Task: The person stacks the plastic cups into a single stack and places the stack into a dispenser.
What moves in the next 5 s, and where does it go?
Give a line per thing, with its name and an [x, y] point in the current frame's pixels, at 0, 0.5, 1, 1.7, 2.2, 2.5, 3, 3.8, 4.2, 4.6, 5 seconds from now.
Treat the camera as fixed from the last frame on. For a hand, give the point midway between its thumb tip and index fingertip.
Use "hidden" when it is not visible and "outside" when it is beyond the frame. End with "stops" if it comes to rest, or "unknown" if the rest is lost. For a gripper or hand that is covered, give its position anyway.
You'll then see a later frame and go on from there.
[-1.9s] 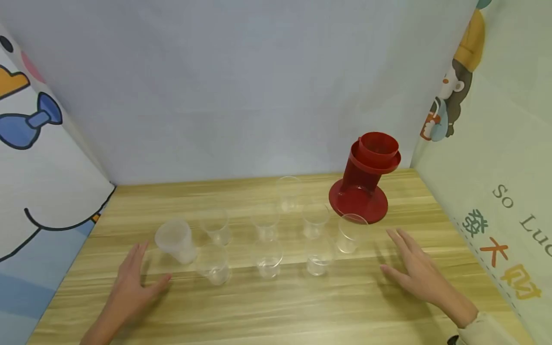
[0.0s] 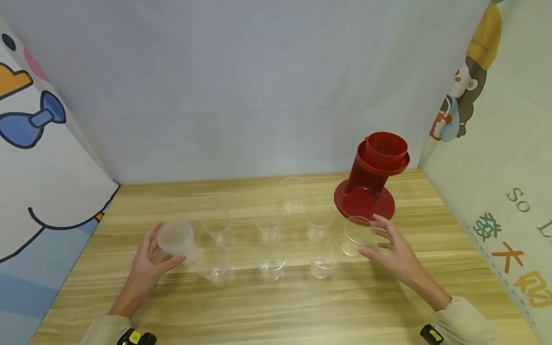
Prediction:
clear plastic cup: [356, 235] [356, 235] [355, 235] [356, 235] [359, 234] [362, 233] [363, 231] [357, 224] [350, 222] [337, 222] [328, 222]
right hand: [357, 228] [356, 224] [351, 226] [350, 228] [353, 226] [354, 225] [354, 223] [351, 218] [343, 218] [330, 216] [322, 216]

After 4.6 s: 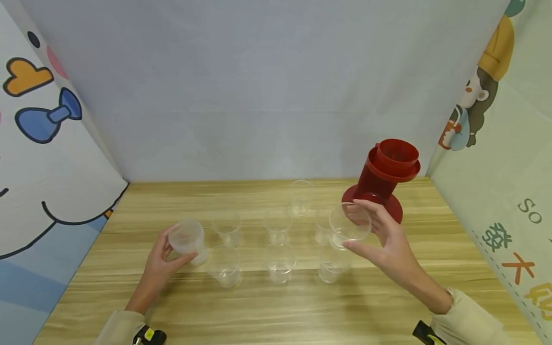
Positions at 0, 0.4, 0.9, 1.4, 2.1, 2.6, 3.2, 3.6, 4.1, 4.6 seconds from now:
clear plastic cup: [348, 225] [341, 225] [316, 225] [292, 225] [263, 222] [245, 219] [228, 220] [218, 219] [203, 214] [190, 215]
right hand: [342, 220] [334, 219] [310, 220] [287, 219] [258, 215] [241, 212] [225, 213] [214, 210] [201, 204] [186, 204]

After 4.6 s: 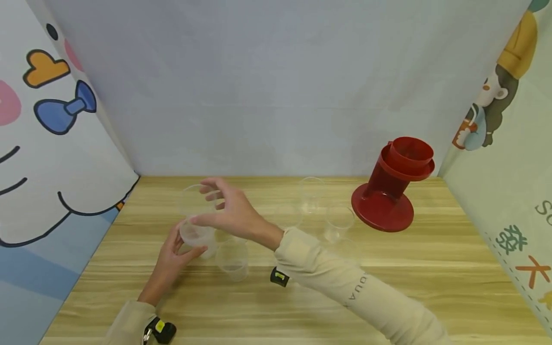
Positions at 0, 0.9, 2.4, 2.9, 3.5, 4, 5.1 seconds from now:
clear plastic cup: [201, 209] [193, 219] [194, 232] stops
right hand: [198, 198] [189, 205] [199, 224] [200, 222] [210, 219] [228, 219] [267, 213]

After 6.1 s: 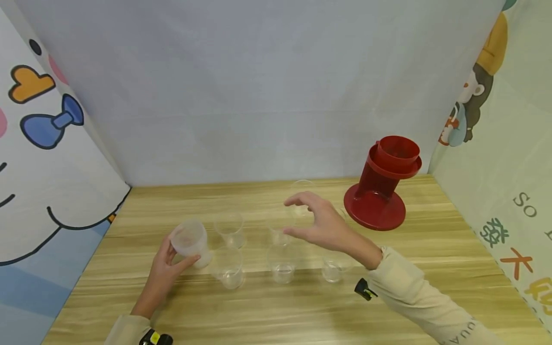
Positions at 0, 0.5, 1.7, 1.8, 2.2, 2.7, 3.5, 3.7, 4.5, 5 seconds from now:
clear plastic cup: [331, 224] [331, 224] [331, 224] [331, 224] [331, 224] [331, 223] [336, 219] [338, 218] [340, 216] [337, 213]
right hand: [281, 215] [293, 212] [320, 209] [321, 210] [321, 211] [322, 213] [327, 207] [329, 207] [331, 205] [329, 202]

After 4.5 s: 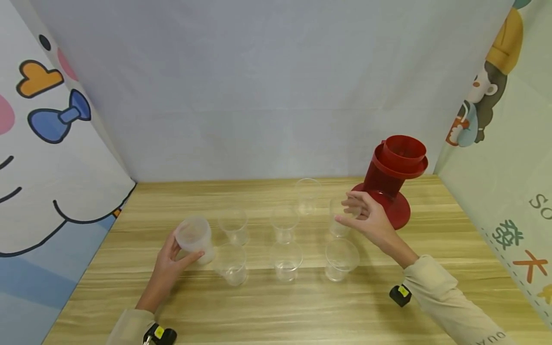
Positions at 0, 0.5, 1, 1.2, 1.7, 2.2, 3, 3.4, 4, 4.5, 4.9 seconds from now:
clear plastic cup: [344, 215] [341, 212] [335, 209] [332, 208] [323, 207] [314, 205] [294, 202] [281, 201] [264, 206] [254, 210] [243, 210]
right hand: [335, 204] [333, 201] [327, 199] [325, 198] [315, 197] [306, 195] [285, 193] [274, 193] [256, 196] [248, 200] [237, 200]

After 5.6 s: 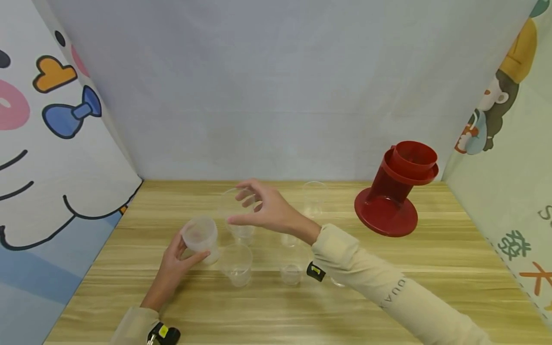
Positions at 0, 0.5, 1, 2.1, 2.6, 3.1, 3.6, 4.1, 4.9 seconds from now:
clear plastic cup: [237, 211] [230, 210] [219, 210] [199, 210] [195, 218] [195, 227] [198, 232] [200, 236] [201, 237]
right hand: [232, 201] [224, 201] [215, 199] [194, 199] [193, 208] [192, 215] [194, 218] [198, 223] [202, 220]

